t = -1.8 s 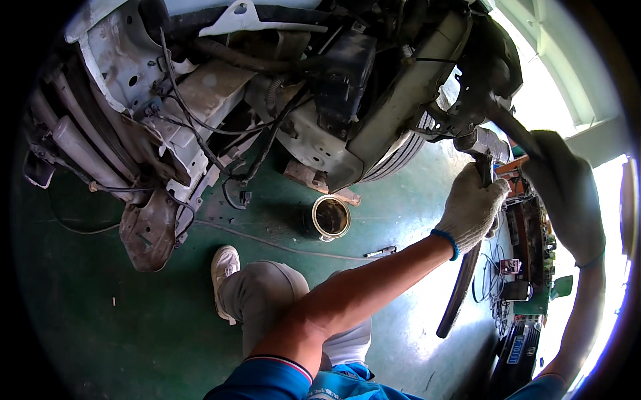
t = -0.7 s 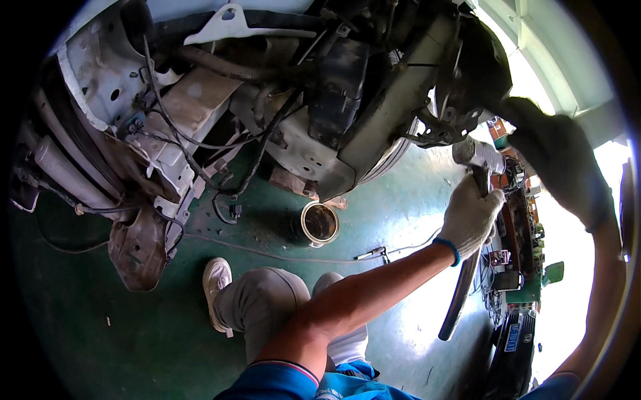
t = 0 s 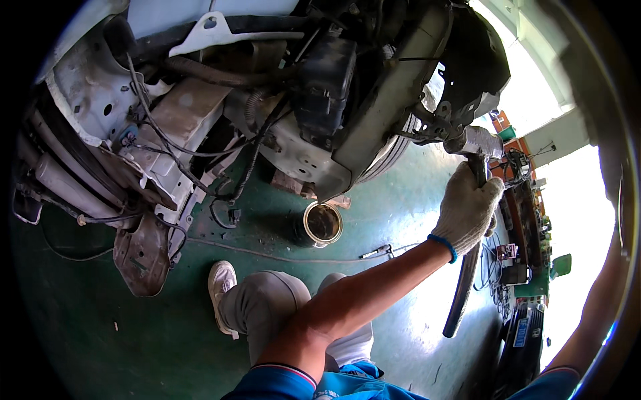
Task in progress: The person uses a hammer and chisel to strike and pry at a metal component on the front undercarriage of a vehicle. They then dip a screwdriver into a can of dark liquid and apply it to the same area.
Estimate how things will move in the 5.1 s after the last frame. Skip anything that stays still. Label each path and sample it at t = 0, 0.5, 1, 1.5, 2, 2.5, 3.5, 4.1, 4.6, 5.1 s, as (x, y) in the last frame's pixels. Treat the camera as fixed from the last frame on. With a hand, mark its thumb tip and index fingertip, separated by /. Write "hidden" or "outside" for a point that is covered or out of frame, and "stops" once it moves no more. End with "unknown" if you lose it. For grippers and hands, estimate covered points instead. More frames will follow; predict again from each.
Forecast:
short sledgehammer with metal handle: (478, 205) (469, 208) (424, 245) (280, 289) (292, 308) (315, 287) stops
slim chisel-ended body hammer: (558, 118) (581, 130) (410, 265) (370, 303) (380, 292) (391, 268) (392, 223) (425, 168) (429, 163) (412, 255)
left hand: (498, 179)/(488, 182) (494, 195)/(484, 196) (395, 218)/(389, 226) (279, 269)/(276, 266) (283, 294)/(282, 300) (486, 88)/(451, 53) (481, 90)/(472, 81) (478, 93)/(476, 90) (463, 78)/(454, 72) (480, 88)/(467, 94)
right hand: (539, 119)/(534, 85) (561, 149)/(568, 121) (401, 259)/(397, 261) (367, 293)/(358, 289) (376, 294)/(370, 276) (383, 271)/(377, 253) (378, 232)/(388, 218) (411, 176)/(421, 161) (416, 176)/(425, 158) (399, 239)/(410, 225)

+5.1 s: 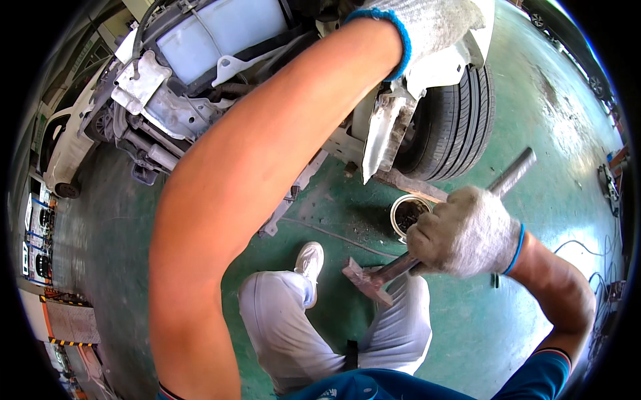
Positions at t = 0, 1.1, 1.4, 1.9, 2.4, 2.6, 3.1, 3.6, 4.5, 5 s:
slim chisel-ended body hammer: (426, 248) (443, 212) (457, 145) (456, 276) (437, 312) (437, 313) (439, 313) (433, 308) stops
left hand: (465, 10)/(465, 27) (467, 7)/(465, 7) (469, 8)/(465, 8) (442, 7)/outside (448, 3)/outside (393, 40)/(359, 38) (378, 57)/(346, 59) (388, 240)/(398, 224) (392, 221)/(396, 215) (385, 246)/(382, 247)
right hand: (420, 227)/(436, 212) (419, 224)/(435, 198) (434, 158)/(458, 145) (440, 280)/(439, 288) (426, 316)/(429, 316) (427, 317)/(431, 315) (426, 313)/(431, 313) (449, 302)/(455, 303) (428, 286)/(429, 289) (426, 288)/(429, 288)

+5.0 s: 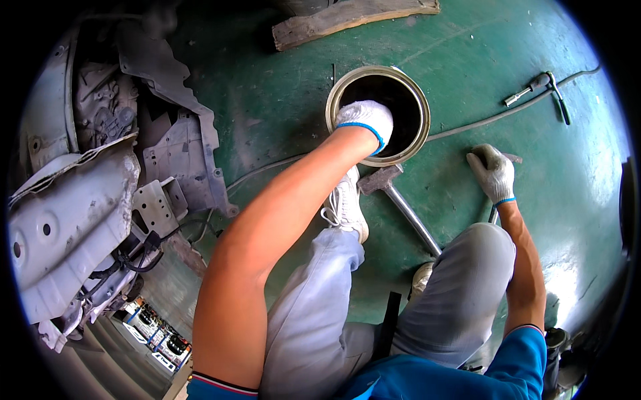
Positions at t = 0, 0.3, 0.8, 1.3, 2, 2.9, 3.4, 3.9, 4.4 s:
left hand: (375, 127)/(373, 127) (378, 127)/(382, 119) (363, 113)/(363, 108) (364, 117)/(364, 114) (363, 112)/(362, 110) (360, 117)/(359, 96) (371, 119)/(379, 101) (310, 124)/(312, 105) (388, 123)/(387, 120)

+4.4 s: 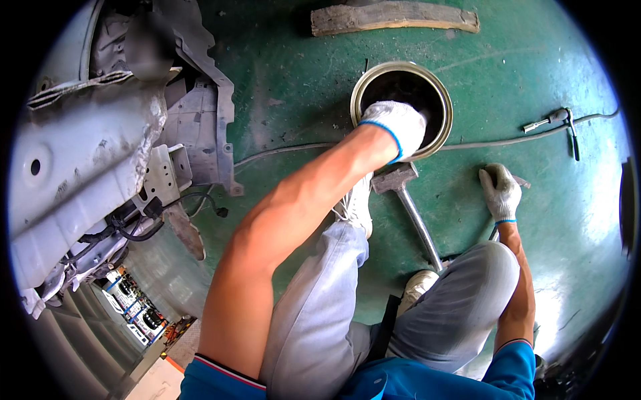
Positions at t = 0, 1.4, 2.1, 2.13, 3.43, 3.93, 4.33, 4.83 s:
left hand: (414, 126)/(411, 123) (377, 93)/(384, 80) (394, 96)/(410, 92) (395, 97)/(412, 94) (391, 91)/(390, 92) (381, 107)/(380, 106) (394, 99)/(388, 100) (394, 98)/(390, 98)

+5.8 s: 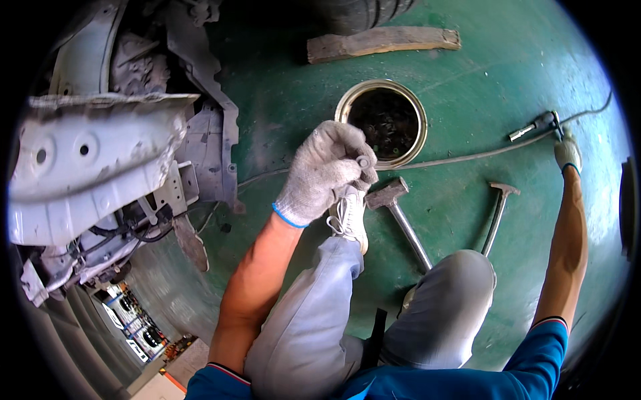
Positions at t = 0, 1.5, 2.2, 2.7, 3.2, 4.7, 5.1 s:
ratchet wrench with red-and-black socket driver: (545, 120) (459, 216) (465, 286) hidden hidden hidden hidden
small metal bolt: (362, 162) (346, 202) (269, 251) hidden hidden hidden hidden
left hand: (356, 167)/(354, 147) (343, 206)/(344, 192) (262, 261)/(272, 228) unknown
right hand: (562, 140)/(564, 124) (478, 231)/(478, 205) (476, 297)/(496, 242) unknown

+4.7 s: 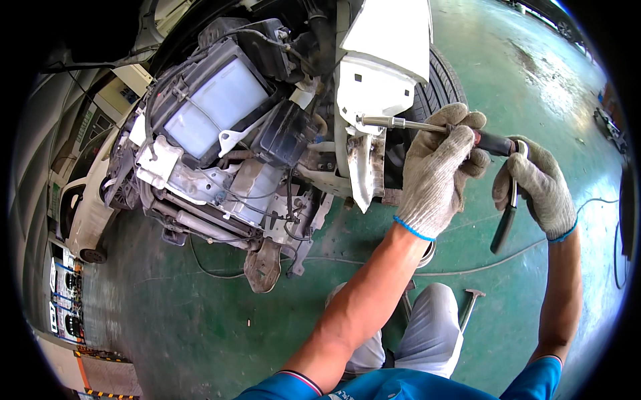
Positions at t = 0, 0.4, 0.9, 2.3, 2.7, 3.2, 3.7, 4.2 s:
ratchet wrench with red-and-black socket driver: (487, 141) (491, 144) (491, 154) (488, 154) (485, 152) (486, 150) (483, 156) (481, 148)
small metal bolt: (360, 120) (362, 118) (383, 115) (368, 117) (359, 119) stops
left hand: (462, 127)/(463, 112) (466, 130)/(467, 115) (477, 135)/(476, 120) (472, 131)/(474, 129) (465, 133)/(465, 122) (470, 136)/(466, 122) (465, 136)/(466, 121) (458, 135)/(460, 124)
right hand: (507, 166)/(499, 139) (507, 169)/(504, 138) (520, 171)/(503, 160) (505, 167)/(511, 137) (501, 170)/(510, 136) (506, 169)/(490, 163) (509, 178)/(494, 175) (495, 176)/(492, 169)

